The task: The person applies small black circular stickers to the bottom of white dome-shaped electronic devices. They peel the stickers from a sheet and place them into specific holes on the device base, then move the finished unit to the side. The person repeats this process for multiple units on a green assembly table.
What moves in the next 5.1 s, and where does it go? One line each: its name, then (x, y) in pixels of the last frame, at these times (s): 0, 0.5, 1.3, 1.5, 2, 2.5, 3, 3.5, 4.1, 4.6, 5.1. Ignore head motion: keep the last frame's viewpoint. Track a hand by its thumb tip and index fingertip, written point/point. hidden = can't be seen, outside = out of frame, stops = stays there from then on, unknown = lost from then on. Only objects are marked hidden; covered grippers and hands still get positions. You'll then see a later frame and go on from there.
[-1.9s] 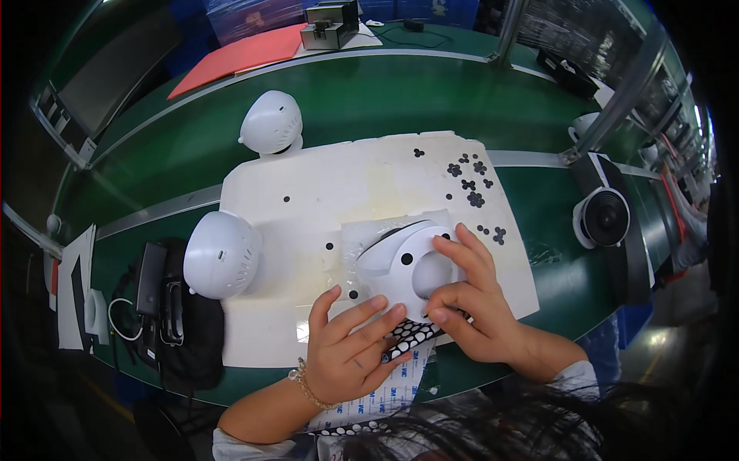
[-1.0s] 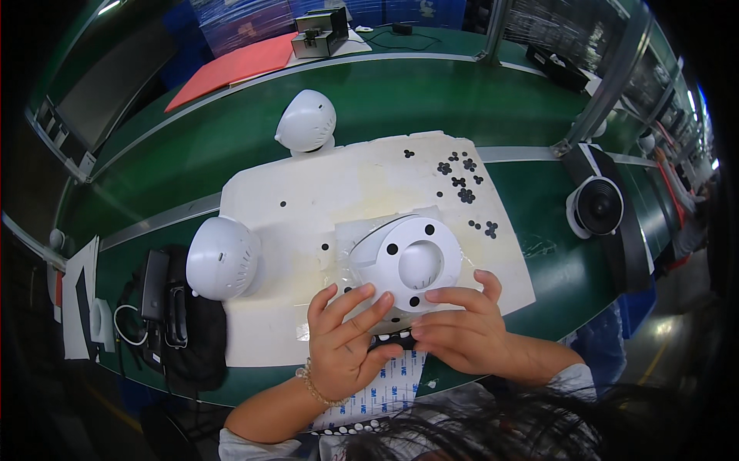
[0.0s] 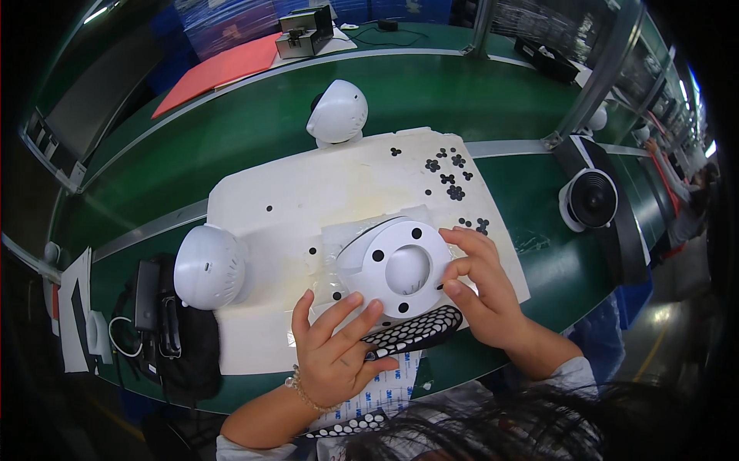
white dome-shaped device: (395, 264) (395, 265) (467, 92) (555, 100) stops
white dome-shaped device: (337, 113) (337, 113) (337, 113) (337, 113) (375, 135) (392, 262) stops
black sticker sheet with white dots: (409, 334) (404, 334) (421, 341) (419, 339) (419, 348) (386, 327) (386, 332) (375, 325) (384, 331) (383, 331) (406, 334)
left hand: (398, 363)/(359, 353) (398, 363)/(358, 357) (395, 374)/(408, 356) (393, 378)/(411, 350) (389, 381)/(405, 357) (357, 343)/(352, 328) (363, 350)/(345, 333) (352, 343)/(331, 324) (364, 348)/(344, 331) (363, 353)/(363, 340) (358, 357)/(380, 339)
right hand: (448, 285)/(446, 281) (449, 299)/(449, 283) (464, 131)/(465, 127) (427, 140)/(431, 135) (402, 115)/(403, 117) (441, 266)/(457, 222) (428, 332)/(430, 300) (450, 311)/(452, 300) (418, 335)/(414, 319) (447, 329)/(445, 307) (432, 227)/(436, 150)

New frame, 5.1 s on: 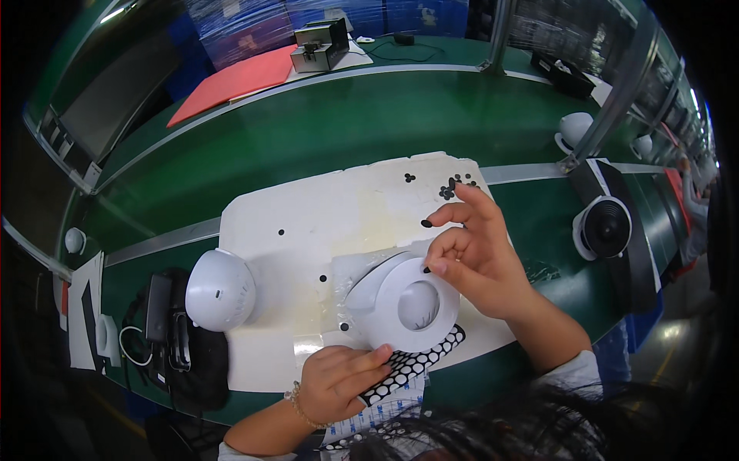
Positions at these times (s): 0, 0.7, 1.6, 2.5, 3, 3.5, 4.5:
white dome-shaped device: (404, 302) (399, 302) (396, 306) (394, 312) (400, 309) (405, 310) (422, 218)
left hand: (362, 383)/(385, 369) (364, 384)/(385, 368) (373, 380)/(382, 368) (381, 379)/(385, 367) (392, 382)/(381, 370) (389, 378)/(378, 371) (378, 392)/(382, 383)
right hand: (442, 267)/(449, 188) (421, 290)/(410, 253) (435, 339)/(433, 331) (437, 373)/(440, 343) (431, 369)/(426, 367) (455, 314)/(453, 309) (482, 203)/(467, 196)

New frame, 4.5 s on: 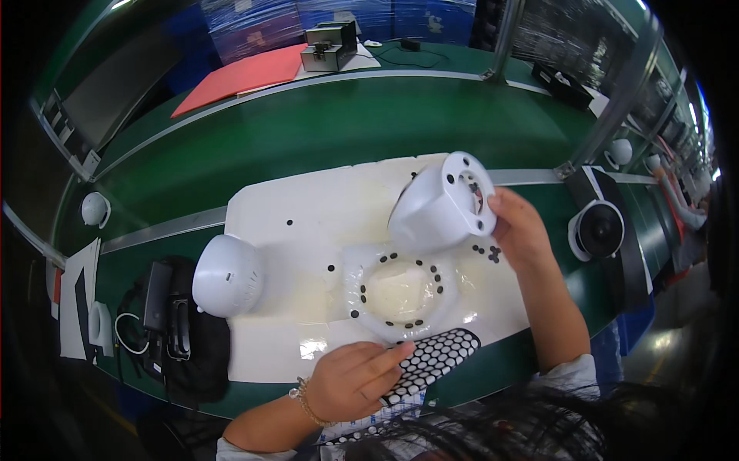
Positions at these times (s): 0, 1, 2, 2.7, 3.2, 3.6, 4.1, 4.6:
white dome-shaped device: (442, 205) (633, 175) stops
white dome-shaped device: (597, 230) (589, 240) (414, 290) stops
black sticker sheet with white dots: (430, 361) (434, 370) (390, 345) (380, 351) (386, 350) (394, 346) (412, 355) (413, 353)
left hand: (386, 381)/(391, 371) (393, 394)/(424, 379) (363, 357)/(354, 343) (368, 361)/(355, 350) (366, 362)/(355, 358) (366, 369)/(365, 355) (369, 369)/(394, 361) (369, 365)/(395, 358)
right hand: (489, 199)/(475, 193) (578, 250)/(588, 241) (434, 352)/(430, 316) (431, 344)/(420, 327) (448, 368)/(437, 377) (430, 392)/(415, 416) (459, 268)/(477, 203) (457, 278)/(461, 261)

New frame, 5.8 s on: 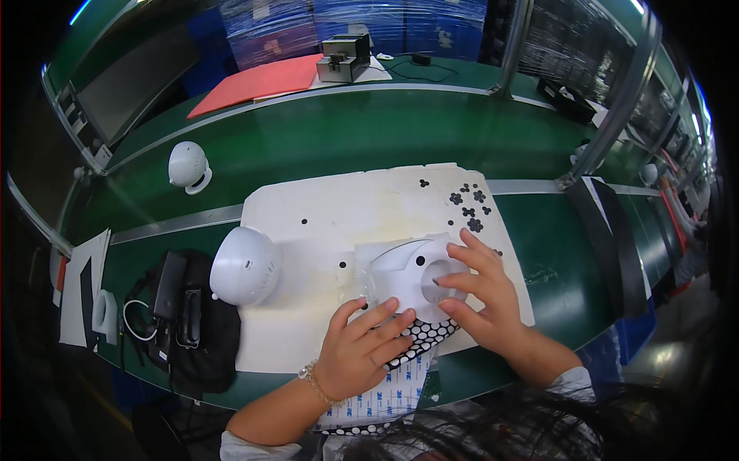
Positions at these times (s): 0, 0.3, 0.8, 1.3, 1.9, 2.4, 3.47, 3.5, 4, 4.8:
white dome-shaped device: (418, 277) (417, 275) (418, 276) (418, 275) (417, 276) (418, 275) (491, 140) stops
white dome-shaped device: (189, 167) (189, 167) (189, 167) (189, 167) (189, 167) (189, 167) (296, 132) (304, 129) (412, 242) (416, 283)
black sticker sheet with white dots: (418, 340) (419, 337) (418, 335) (418, 334) (421, 334) (422, 334) hidden hidden (427, 347) (393, 348)
left hand: (385, 349)/(404, 344) (385, 346)/(404, 343) (390, 348)/(406, 338) (386, 346)/(405, 336) (385, 347)/(404, 337) (388, 351)/(407, 337) (403, 377)/(414, 364) (404, 377)/(415, 365) (392, 378)/(418, 352) (385, 360)/(382, 347)
right hand: (445, 302)/(442, 283) (436, 312)/(434, 307) (435, 330)/(438, 310) (459, 316)/(463, 309) (462, 301)/(463, 299) (452, 295)/(443, 287) (305, 174)/(304, 158) (312, 170)/(310, 154) (462, 216)/(453, 219) (424, 346)/(414, 322)

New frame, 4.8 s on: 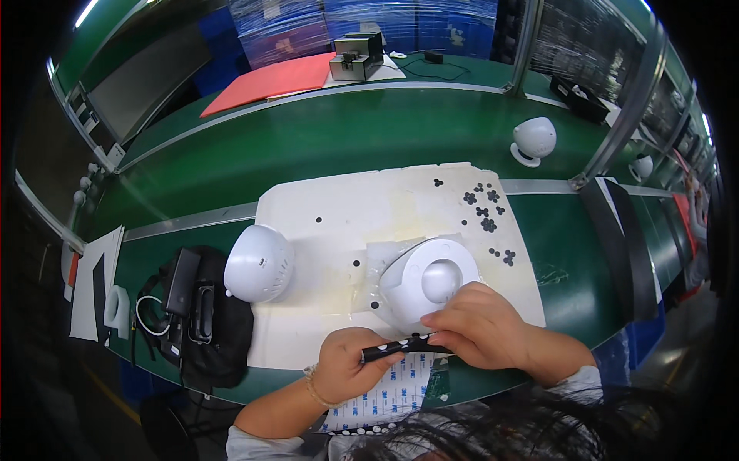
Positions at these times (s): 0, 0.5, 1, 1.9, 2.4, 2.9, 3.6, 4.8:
black sticker sheet with white dots: (404, 347) (399, 356) (423, 336) (435, 343) (433, 344) stops
left hand: (396, 358)/(394, 346) (396, 361)/(403, 342) (398, 364)/(408, 342) (392, 362)/(412, 350) (392, 360)/(411, 346) stops
right hand: (435, 345)/(425, 322) (421, 367)/(407, 355) (411, 394)/(386, 398) (462, 260)/(473, 191) (460, 269)/(471, 231) (434, 283)/(426, 251) (442, 289)/(428, 276) (436, 276)/(429, 247)

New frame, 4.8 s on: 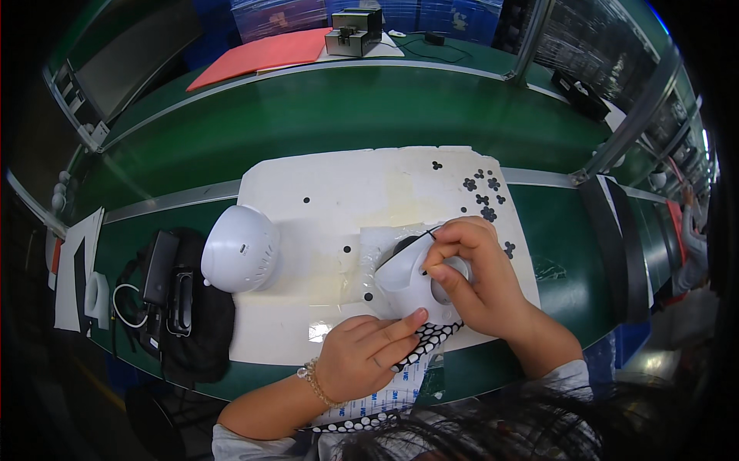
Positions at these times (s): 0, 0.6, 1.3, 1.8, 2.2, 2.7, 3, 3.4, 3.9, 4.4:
white dome-shaped device: (424, 274) (424, 274) (436, 277) (447, 281) (450, 281) (455, 283) (454, 282) (453, 282) (440, 280) (480, 105)
black sticker sheet with white dots: (426, 341) (424, 339) (421, 339) (425, 339) (427, 340) (430, 336) (431, 333) (428, 334) (440, 351) (433, 357)
left hand: (394, 349)/(410, 340) (390, 352)/(412, 336) (396, 348)/(409, 336) (415, 350)/(409, 336) (412, 358)/(403, 341) (412, 356)/(403, 341) (408, 353)/(400, 341) (405, 351)/(403, 340) (404, 363)/(407, 354) (410, 376)/(415, 366)
right hand: (440, 270)/(435, 238) (452, 297)/(453, 271) (454, 315)/(454, 311) (444, 348)/(457, 318) (446, 351)/(450, 329) (451, 346)/(451, 347) (481, 291)/(481, 284) (478, 296)/(478, 284) (475, 277)/(460, 267) (485, 137)/(481, 128)

